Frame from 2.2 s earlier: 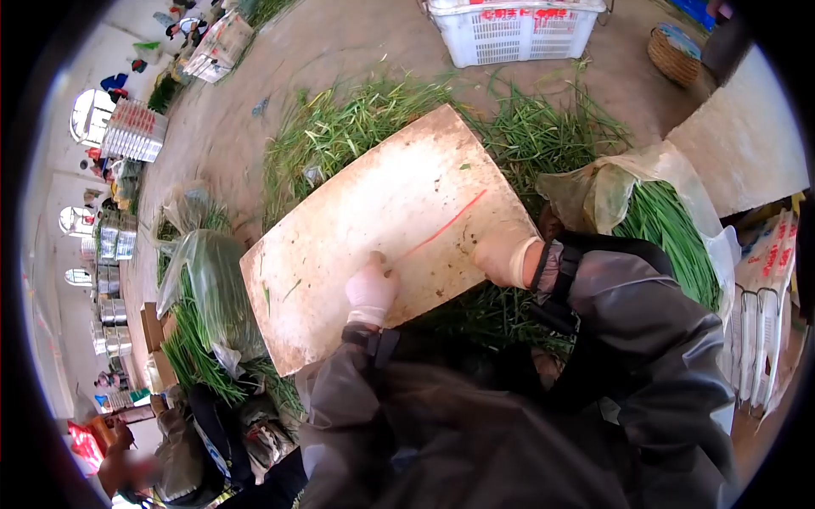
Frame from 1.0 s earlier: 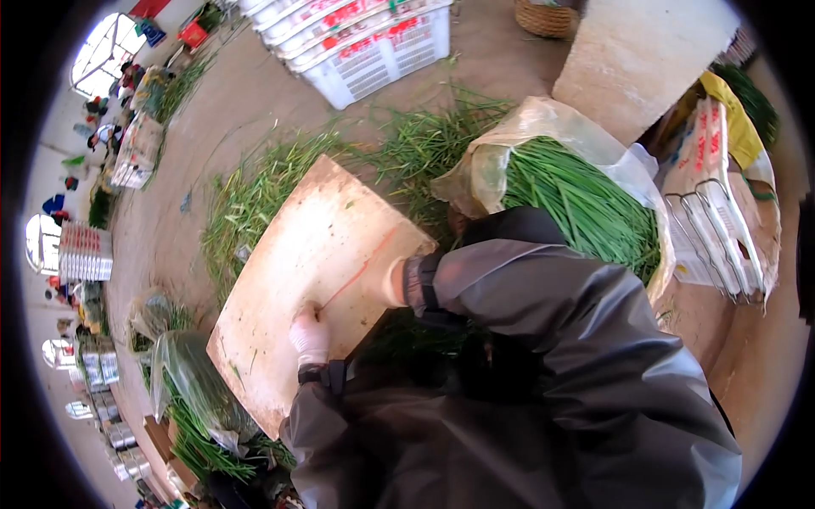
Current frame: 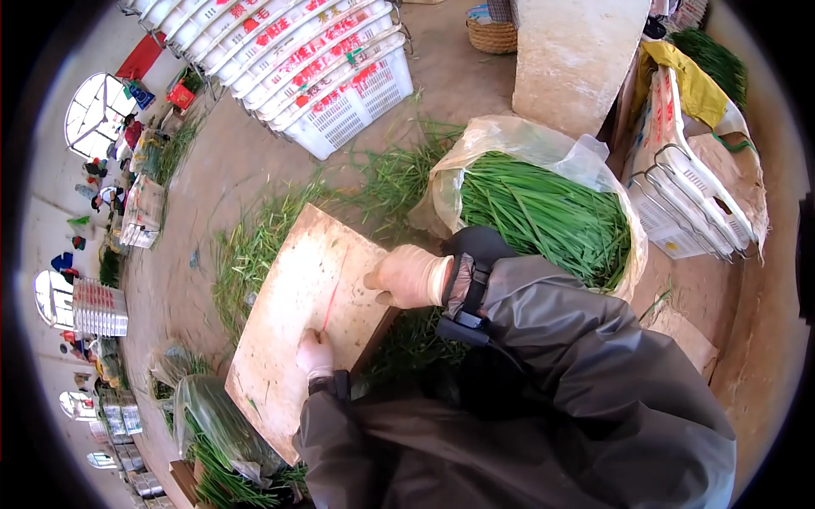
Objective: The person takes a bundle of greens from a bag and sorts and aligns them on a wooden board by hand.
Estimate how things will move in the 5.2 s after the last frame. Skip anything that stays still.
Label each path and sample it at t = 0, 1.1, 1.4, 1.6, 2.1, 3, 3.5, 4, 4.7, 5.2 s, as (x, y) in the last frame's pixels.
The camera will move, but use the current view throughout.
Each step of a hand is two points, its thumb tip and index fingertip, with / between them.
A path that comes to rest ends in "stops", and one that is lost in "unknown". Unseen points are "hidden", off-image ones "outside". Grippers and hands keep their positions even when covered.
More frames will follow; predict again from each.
red string: (331, 302) (331, 302) (332, 298) (318, 294) (313, 294) stops
left hand: (322, 332)/(319, 336) (325, 334)/(318, 333) (319, 328)/(316, 329) (313, 324)/(312, 326) (306, 320)/(306, 323) (344, 313)/(325, 300) (329, 316)/(313, 312) stops
right hand: (381, 301)/(381, 287) (395, 292)/(392, 277) (400, 289)/(398, 275) (402, 289)/(401, 275) (397, 290)/(397, 275) (399, 285)/(397, 271) (404, 251)/(394, 238) (518, 208)/(517, 202) (457, 195)/(459, 163) (463, 196)/(461, 178)

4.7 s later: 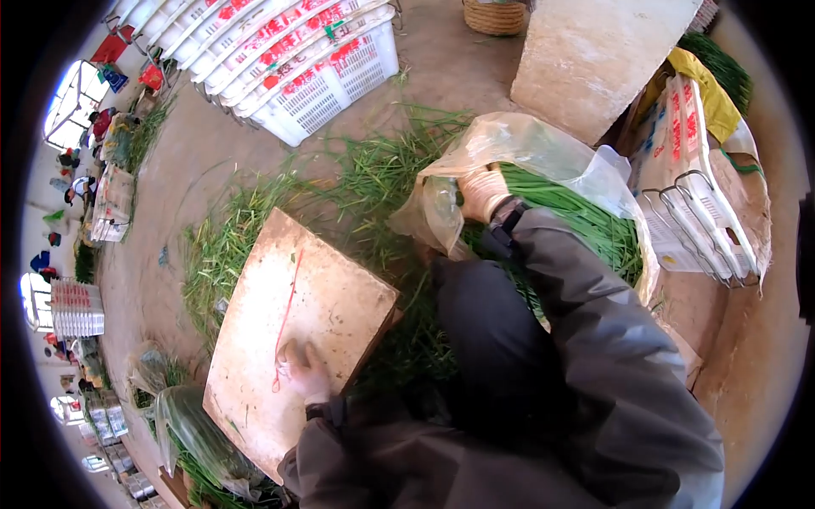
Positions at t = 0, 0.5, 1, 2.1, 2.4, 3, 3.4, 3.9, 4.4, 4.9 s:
bunch of green chives: hidden hidden hidden (509, 180) (502, 183) (515, 210) (545, 254) (539, 278) (528, 270) (581, 288)
large translucent plastic bag of chives: (535, 206) (534, 203) (487, 195) (533, 211) stops
left hand: (308, 347)/(294, 339) (307, 347)/(295, 342) (306, 347)/(295, 342) (304, 348)/(292, 345) (304, 350)/(292, 346) (282, 354)/(264, 346) (546, 277)/(489, 229) (523, 260)/(505, 237) (541, 272)/(506, 229) (564, 308)/(566, 265)
right hand: (454, 206)/(457, 167) (463, 212)/(459, 186) (439, 173)/(433, 156) (455, 208)/(457, 182) (454, 216)/(451, 189) (531, 207)/(516, 145) (542, 272)/(540, 171) (544, 317)/(535, 231) (512, 314)/(508, 194) (557, 276)/(549, 232)

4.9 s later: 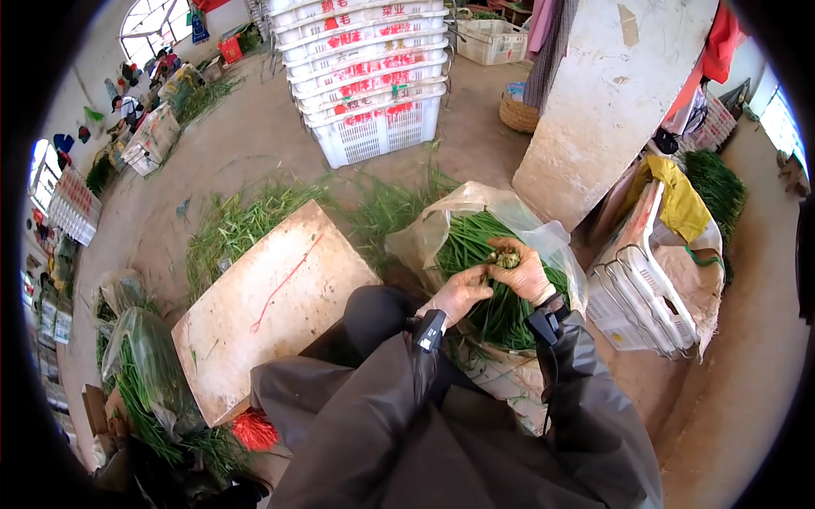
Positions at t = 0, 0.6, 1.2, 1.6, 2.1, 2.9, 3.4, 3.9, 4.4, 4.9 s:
bunch of green chives: (506, 282) (575, 264) (352, 290) (318, 322) (328, 319) (332, 322) (314, 314) (243, 266) (271, 265) (298, 309)
left hand: (490, 290)/(499, 268) (438, 274)/(441, 273) (317, 303)/(369, 277) (313, 337)/(340, 320) (328, 333)/(345, 321) (313, 355)/(337, 338) (326, 336)/(327, 322) (295, 304)/(279, 282) (302, 286)/(297, 280) (286, 299)/(295, 287)
right hand: (489, 269)/(490, 243) (600, 206)/(606, 194) (359, 385)/(334, 382) (357, 388)/(340, 366) (354, 377)/(361, 317) (346, 355)/(340, 342) (335, 363)/(335, 323) (294, 320)/(291, 276) (298, 290)/(293, 273) (297, 315)/(299, 309)

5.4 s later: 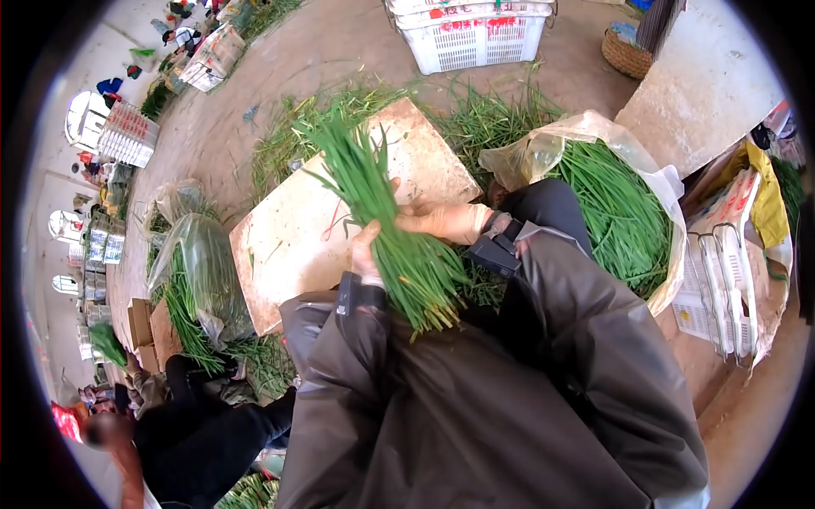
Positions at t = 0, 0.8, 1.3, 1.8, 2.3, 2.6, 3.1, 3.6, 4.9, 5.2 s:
bunch of green chives: (386, 225) (348, 237) (342, 239) (347, 237) (349, 231) (353, 231) (353, 234) (353, 237) (362, 230) (362, 228)
left hand: (376, 221)/(390, 181) (322, 232)/(341, 188) (319, 232)/(332, 190) (325, 231)/(341, 190) (323, 226)/(345, 189) (328, 226)/(348, 193) (338, 225)/(344, 192) (337, 226)/(345, 197) (345, 220)/(355, 188) (344, 218)/(351, 190)
right hand: (395, 222)/(386, 226) (424, 236)/(423, 236) (434, 262)/(438, 263) (418, 264)/(421, 261) (429, 244)/(437, 246) (425, 253)/(433, 254) (431, 261)/(423, 253) (427, 217)/(427, 212) (412, 241)/(407, 225) (417, 245)/(414, 234)

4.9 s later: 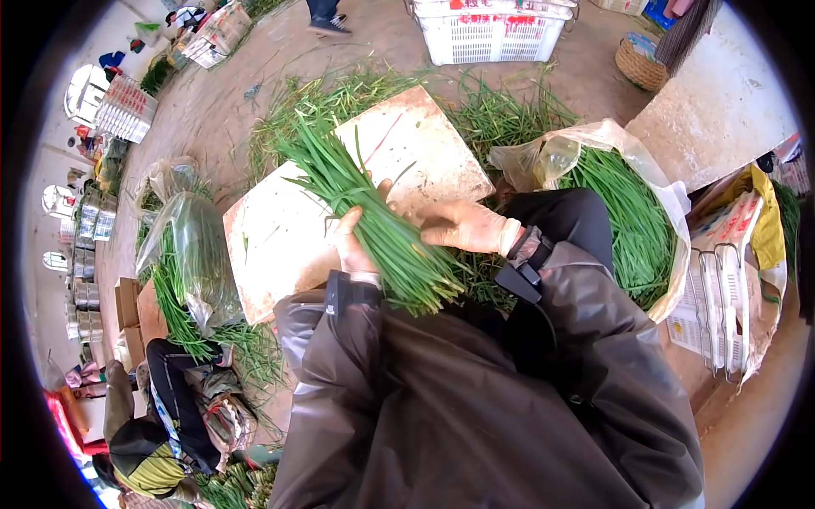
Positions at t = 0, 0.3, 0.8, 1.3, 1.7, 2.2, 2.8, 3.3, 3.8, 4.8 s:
bunch of green chives: (374, 221) (373, 219) (382, 216) (384, 218) (385, 216) (383, 214) (388, 212) stops
left hand: (358, 210)/(368, 176) (355, 207)/(363, 177) (369, 202)/(377, 181) (374, 202)/(387, 178) (377, 200)/(380, 182) (379, 200)/(381, 189) (389, 199)/(394, 191) (391, 205)/(397, 181) (384, 200)/(389, 181) (387, 196)/(394, 189)
right hand: (428, 237)/(422, 220) (434, 242)/(431, 230) (430, 253)/(415, 234) (438, 251)/(413, 226) (439, 237)/(418, 216) (450, 204)/(438, 181) (443, 228)/(443, 199) (450, 201)/(453, 194) (444, 205)/(449, 193) (412, 268)/(407, 205)

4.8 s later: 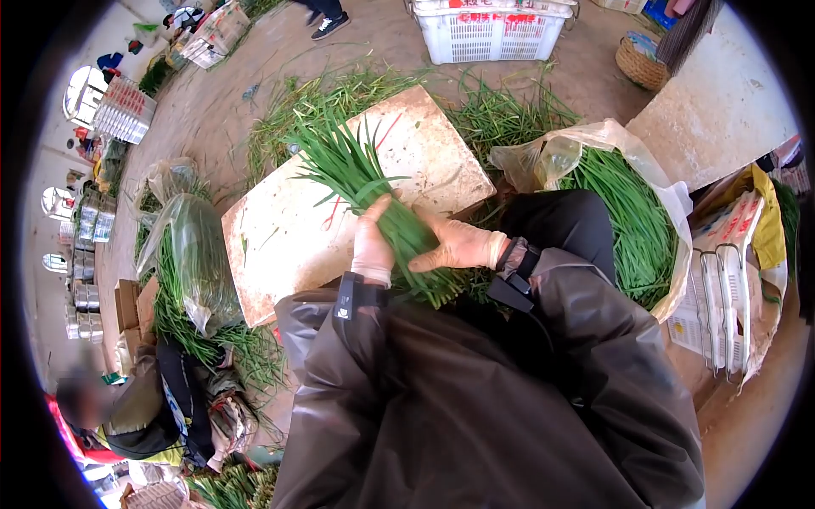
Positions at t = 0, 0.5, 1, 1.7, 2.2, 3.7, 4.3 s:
bunch of green chives: (388, 214) (415, 215) (409, 215) (408, 214) (413, 215) (416, 215) (400, 214)
left hand: (387, 198)/(394, 191) (409, 201)/(404, 179) (398, 198)/(416, 191) (396, 200)/(415, 191) (405, 198)/(418, 192) (381, 208)/(430, 197) (387, 208)/(415, 188)
right hand: (413, 272)/(407, 208) (412, 240)/(408, 220) (417, 236)/(407, 217) (415, 244)/(405, 235) (419, 242)/(406, 229) (426, 221)/(406, 213) (420, 214)/(418, 223)

